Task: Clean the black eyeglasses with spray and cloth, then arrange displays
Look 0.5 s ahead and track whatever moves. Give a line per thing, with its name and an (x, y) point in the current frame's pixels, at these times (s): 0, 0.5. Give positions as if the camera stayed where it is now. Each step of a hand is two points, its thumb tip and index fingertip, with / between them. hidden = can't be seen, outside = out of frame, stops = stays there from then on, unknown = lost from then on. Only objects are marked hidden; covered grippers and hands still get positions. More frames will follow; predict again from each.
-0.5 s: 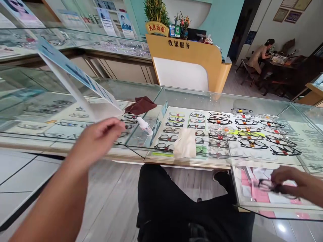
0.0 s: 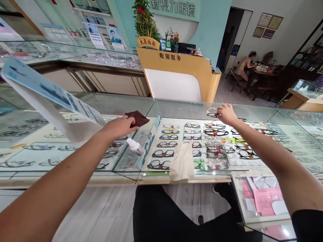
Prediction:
left hand: (137, 123)/(131, 126) (131, 103)/(128, 112)

